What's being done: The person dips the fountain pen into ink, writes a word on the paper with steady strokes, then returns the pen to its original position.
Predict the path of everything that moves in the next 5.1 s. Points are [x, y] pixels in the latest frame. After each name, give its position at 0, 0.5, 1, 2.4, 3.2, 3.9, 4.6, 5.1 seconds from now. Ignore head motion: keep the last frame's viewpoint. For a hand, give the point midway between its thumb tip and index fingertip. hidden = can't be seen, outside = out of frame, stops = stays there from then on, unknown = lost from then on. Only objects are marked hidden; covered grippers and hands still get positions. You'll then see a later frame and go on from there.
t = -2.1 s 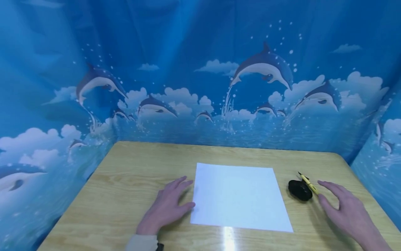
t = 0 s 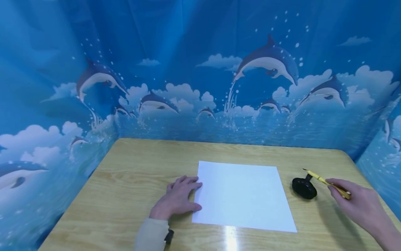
yellow fountain pen: [326, 183] [326, 191] [322, 195] [322, 192] [321, 190] [321, 187] [323, 188] [320, 190]
right hand: [329, 186] [327, 193] [322, 195] [311, 190] [307, 188] [305, 187] [307, 186] [303, 185]

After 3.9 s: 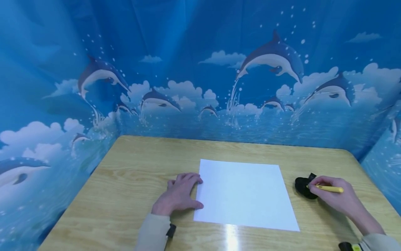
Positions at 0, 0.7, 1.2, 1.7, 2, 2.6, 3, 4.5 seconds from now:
yellow fountain pen: [325, 188] [327, 188] [324, 190] [313, 190] [304, 188] [286, 184] [270, 179] [234, 174]
right hand: [309, 187] [311, 186] [307, 185] [296, 183] [287, 182] [270, 179] [255, 176] [222, 174]

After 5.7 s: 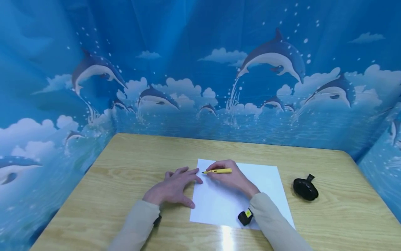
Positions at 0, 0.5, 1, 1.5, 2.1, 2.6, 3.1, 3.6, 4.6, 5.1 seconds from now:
yellow fountain pen: [217, 172] [216, 172] [215, 171] [216, 172] [220, 172] [222, 174] [224, 174] [227, 174] [230, 173] [232, 174]
right hand: [206, 173] [204, 174] [205, 174] [207, 175] [211, 175] [212, 176] [214, 176] [217, 176] [219, 176] [222, 177]

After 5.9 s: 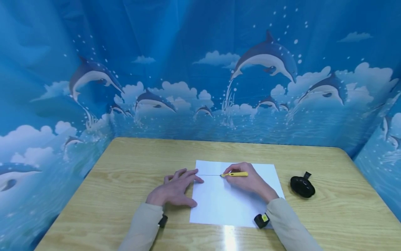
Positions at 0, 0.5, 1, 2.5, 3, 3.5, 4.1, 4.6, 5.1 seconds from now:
yellow fountain pen: [234, 174] [237, 175] [240, 175] [250, 176] [253, 176] [256, 177] [260, 178] [264, 179] [266, 179]
right hand: [224, 177] [227, 177] [229, 177] [239, 177] [242, 178] [246, 178] [249, 178] [252, 179] [255, 179]

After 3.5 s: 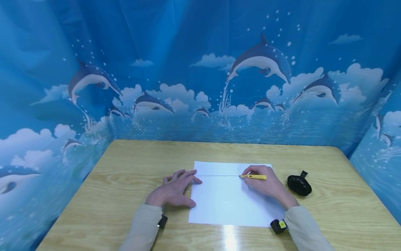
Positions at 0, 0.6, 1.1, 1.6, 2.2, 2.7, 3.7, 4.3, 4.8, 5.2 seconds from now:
yellow fountain pen: [253, 176] [257, 177] [261, 178] [263, 178] [267, 178] [270, 179] [274, 180] [276, 181] [278, 181] [279, 181]
right hand: [243, 178] [247, 178] [250, 178] [252, 179] [256, 179] [259, 180] [264, 180] [266, 181] [268, 181] [270, 181]

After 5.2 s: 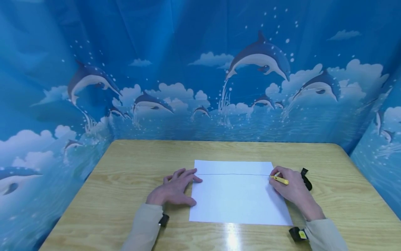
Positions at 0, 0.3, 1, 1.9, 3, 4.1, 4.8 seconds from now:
yellow fountain pen: [279, 179] [279, 179] [274, 174] [250, 162] stops
right hand: [270, 179] [270, 179] [262, 173] [240, 163] [238, 162] [239, 164] [238, 166]

